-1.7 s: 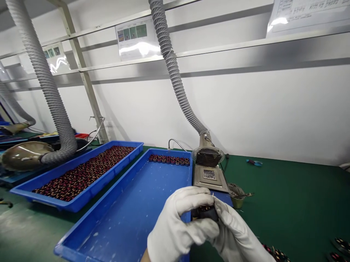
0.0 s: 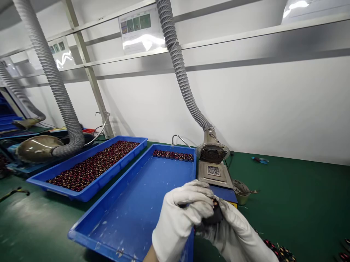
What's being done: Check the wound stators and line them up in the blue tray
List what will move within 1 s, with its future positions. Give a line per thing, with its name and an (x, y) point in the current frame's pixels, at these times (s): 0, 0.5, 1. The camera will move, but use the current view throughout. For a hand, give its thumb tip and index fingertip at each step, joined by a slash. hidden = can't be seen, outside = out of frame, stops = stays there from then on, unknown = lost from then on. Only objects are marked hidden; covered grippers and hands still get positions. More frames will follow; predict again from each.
left hand: (213, 212)/(212, 204) (201, 211)/(210, 208) (201, 209)/(213, 216)
right hand: (219, 200)/(207, 199) (228, 209)/(212, 193) (228, 210)/(213, 194)

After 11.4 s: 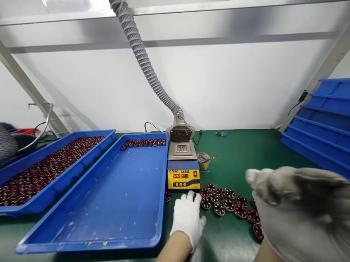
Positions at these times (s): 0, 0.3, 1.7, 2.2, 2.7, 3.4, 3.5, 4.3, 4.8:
copper-wound stator: hidden hidden (180, 181) (179, 176) (173, 175) (164, 175) (164, 176) (163, 177) (168, 174)
left hand: (206, 220)/(201, 196) (194, 209)/(195, 206) (177, 186)/(182, 175) (175, 183)/(176, 170) unknown

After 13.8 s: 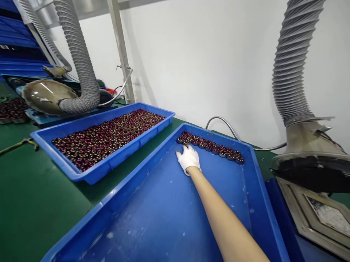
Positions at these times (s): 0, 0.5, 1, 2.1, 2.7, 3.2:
copper-wound stator: (186, 145) (199, 147) stops
right hand: (178, 151)/(182, 146) (212, 201)/(200, 195) unknown

